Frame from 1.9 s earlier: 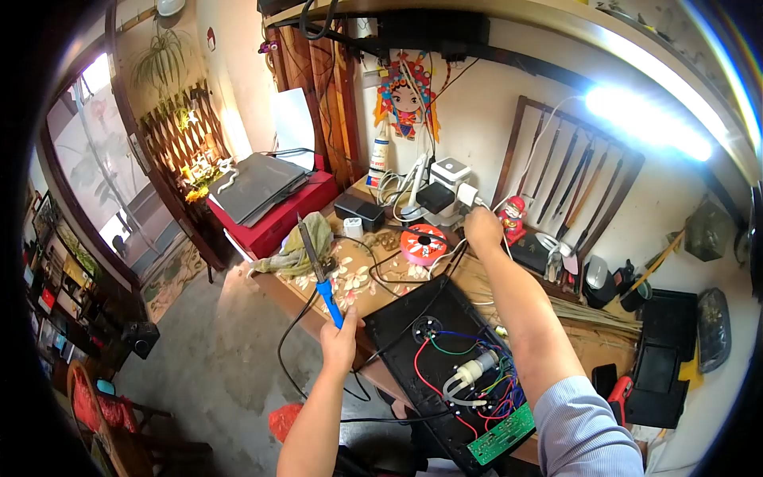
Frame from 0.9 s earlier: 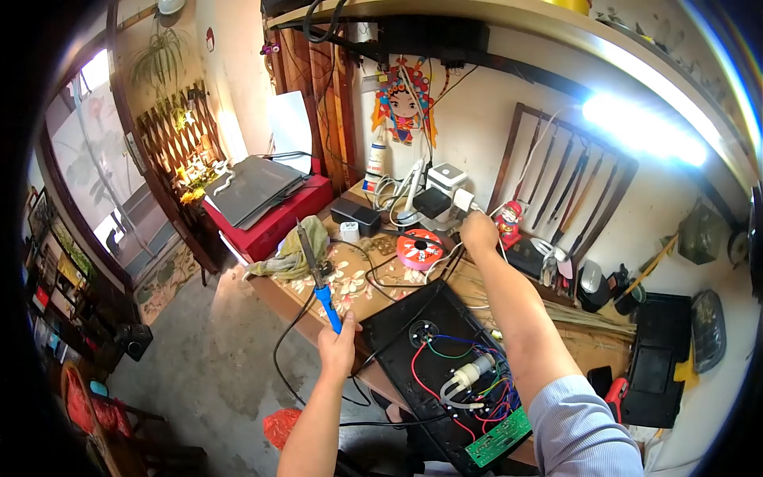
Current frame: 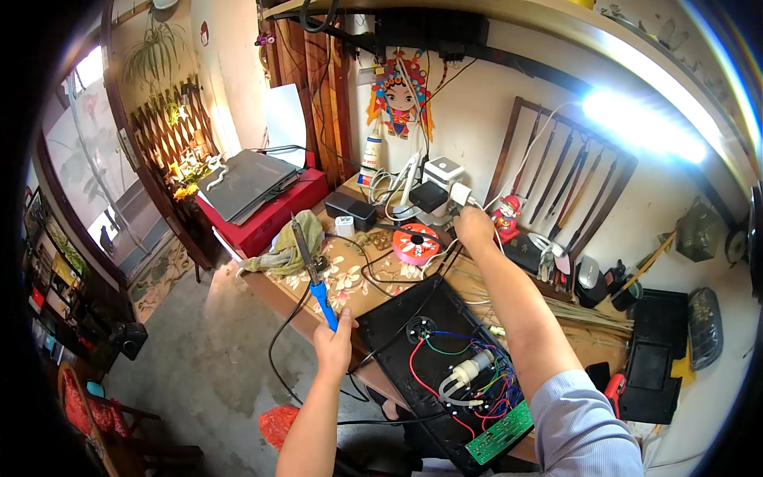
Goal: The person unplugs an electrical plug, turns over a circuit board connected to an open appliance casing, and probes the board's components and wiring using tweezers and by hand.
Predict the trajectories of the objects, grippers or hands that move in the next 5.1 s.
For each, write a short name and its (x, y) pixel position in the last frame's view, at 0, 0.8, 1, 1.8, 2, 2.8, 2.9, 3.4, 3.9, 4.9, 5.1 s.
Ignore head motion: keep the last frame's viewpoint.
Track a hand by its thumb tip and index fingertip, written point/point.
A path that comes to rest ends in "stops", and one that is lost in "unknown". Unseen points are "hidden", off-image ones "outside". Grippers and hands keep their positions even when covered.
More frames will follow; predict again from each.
blue-handled soldering iron: (317, 286) (319, 290) (318, 290) (316, 288) (318, 289) (253, 311) (243, 334) (234, 373) (278, 281) (300, 272) (302, 273)
black power plug: (454, 212) (455, 215) (455, 213) (457, 211) (458, 210) (353, 342) (347, 355) (348, 375) (449, 235) (454, 211) (453, 209)
left hand: (346, 310)/(354, 326) (347, 312)/(353, 327) (346, 311)/(353, 328) (345, 309)/(352, 322) (345, 310)/(351, 324) (319, 344)/(339, 327) (316, 360)/(337, 340) (314, 383)/(336, 365) (315, 303)/(328, 320) (324, 295)/(322, 314) (325, 294)/(323, 310)
right hand: (455, 219)/(465, 221) (456, 217)/(464, 222) (455, 220)/(463, 222) (460, 212)/(464, 218) (462, 211)/(465, 214) (354, 341)/(352, 348) (347, 354)/(356, 370) (352, 376)/(342, 374) (448, 244)/(455, 243) (455, 214)/(463, 218) (454, 212)/(461, 215)

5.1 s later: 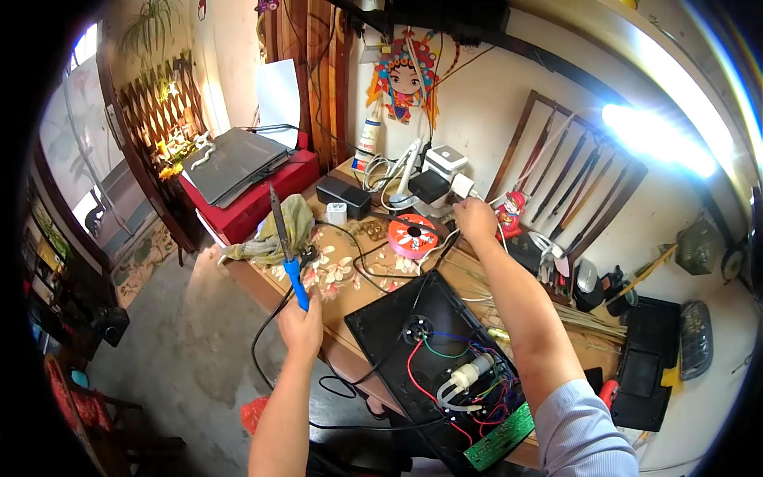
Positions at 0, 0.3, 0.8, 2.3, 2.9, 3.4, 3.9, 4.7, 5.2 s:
blue-handled soldering iron: (291, 265) (287, 264) (287, 274) (293, 402) (299, 392) (340, 393) (347, 409) stops
black power plug: (454, 203) (453, 201) (453, 204) hidden (457, 224) stops
left hand: (315, 289)/(312, 306) (314, 289)/(310, 307) (316, 292)/(310, 302) (262, 384)/(266, 383) (296, 372)/(298, 373) (314, 376)/(319, 378) (281, 389)/(291, 392) (496, 472)/(486, 453) (500, 461)/(483, 441)
right hand: (455, 206)/(461, 209) (455, 204)/(459, 209) (451, 212)/(459, 210) (536, 440)/(536, 435) (524, 447)/(524, 441) (518, 449)/(521, 444) (517, 451)/(521, 446) (580, 415)/(585, 408) (568, 446)/(572, 438)

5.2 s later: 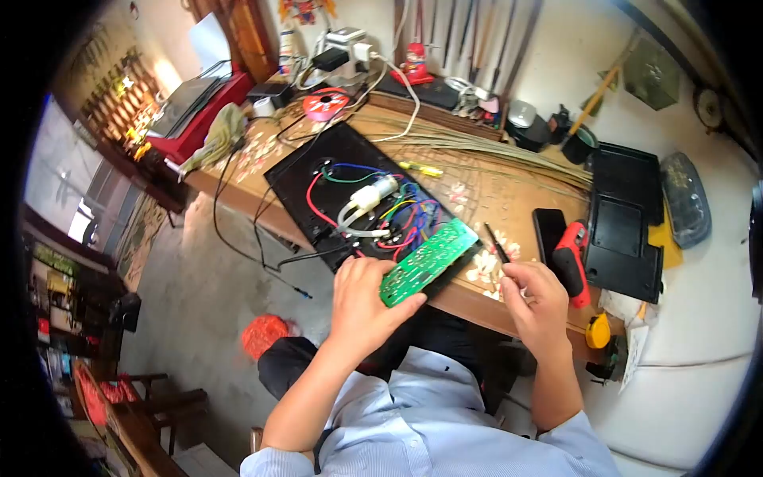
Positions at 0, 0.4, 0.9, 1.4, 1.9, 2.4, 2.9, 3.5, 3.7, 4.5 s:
left hand: (416, 299)/(390, 269) (415, 301)/(392, 266) (415, 301)/(392, 264) (415, 300)/(393, 265) (415, 300)/(393, 265) (414, 300)/(390, 267) (415, 302)/(392, 267) (416, 300)/(394, 267) (414, 300)/(398, 270) (413, 302)/(388, 293)
right hand: (506, 282)/(508, 270) (409, 271)/(411, 262) (409, 269)/(408, 258) (410, 274)/(410, 258) (409, 274)/(410, 259) (409, 266)/(407, 259) (445, 255)/(447, 250) (515, 240)/(519, 240) (503, 234)/(507, 235) (437, 283)/(431, 267)

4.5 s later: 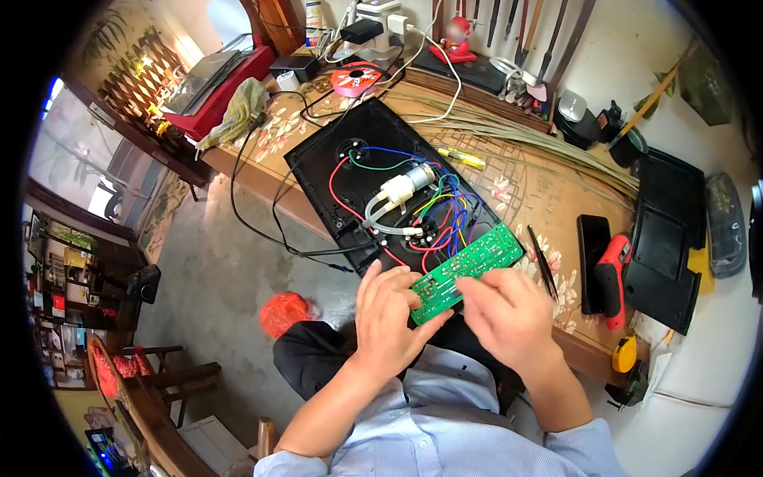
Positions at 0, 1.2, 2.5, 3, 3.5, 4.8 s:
green and yellow circuit board: (466, 273) (469, 272) (469, 270) (468, 270) (468, 271) (434, 206)
right hand: (472, 298)/(469, 281) (458, 303)/(444, 283) (463, 304)/(449, 283) (463, 303)/(450, 284) (468, 298)/(448, 283) (430, 243)/(450, 239)

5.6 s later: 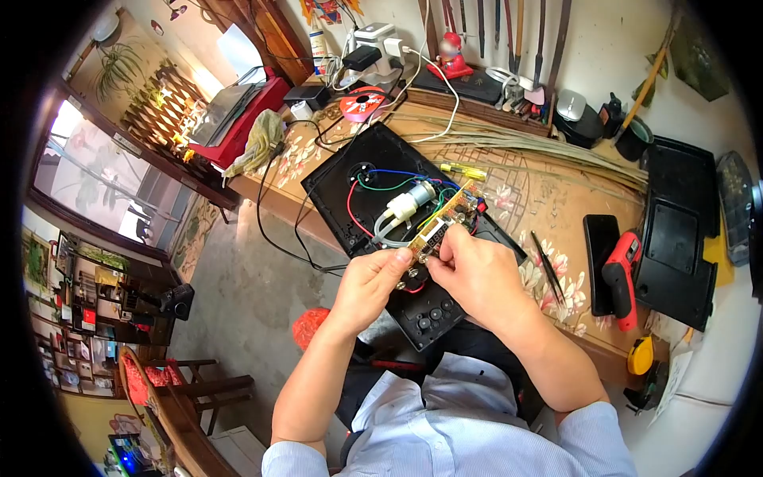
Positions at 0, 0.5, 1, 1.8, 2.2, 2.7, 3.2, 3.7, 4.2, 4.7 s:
green and yellow circuit board: (438, 227) (441, 226) (440, 224) (443, 223) (442, 222) (434, 234) (433, 230) (436, 230) (430, 229) (428, 213)
left hand: (405, 251)/(416, 263) (407, 251)/(417, 263) (404, 248)/(418, 260) (412, 253)/(420, 263) (412, 253)/(420, 261) (435, 287)/(428, 251) (429, 273)/(426, 252) (431, 275)/(427, 252) (427, 272)/(425, 252) (410, 261)/(415, 242)

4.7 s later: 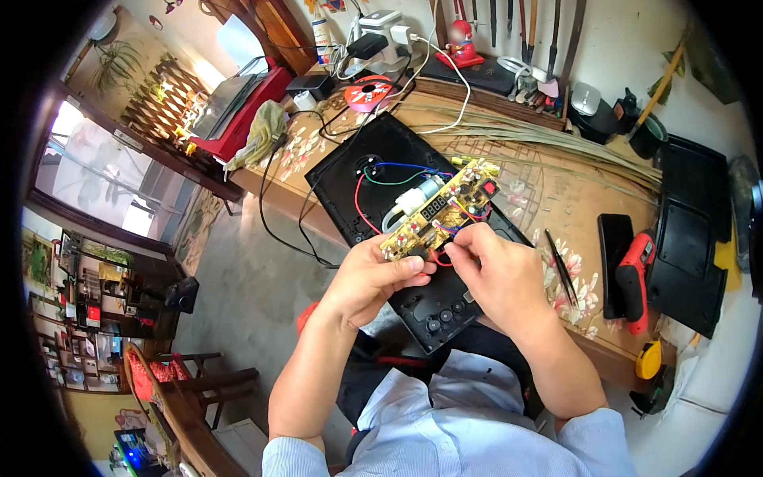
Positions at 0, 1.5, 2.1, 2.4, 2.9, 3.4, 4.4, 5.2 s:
green and yellow circuit board: (440, 211) (463, 241) (476, 249) (480, 251) (480, 261) (478, 266) stops
left hand: (421, 263)/(426, 241) (436, 285)/(430, 257) (445, 292)/(444, 260) (442, 301)/(442, 280) (438, 308)/(439, 283) (445, 304)/(447, 293) (454, 327)/(442, 299) (453, 324)/(437, 294)
right hand: (452, 248)/(468, 246) (449, 263)/(470, 269) (457, 271)/(476, 275) (460, 278)/(478, 282) (464, 290)/(473, 283) (496, 280)/(482, 294) (467, 285)/(470, 292) (469, 287)/(470, 292)

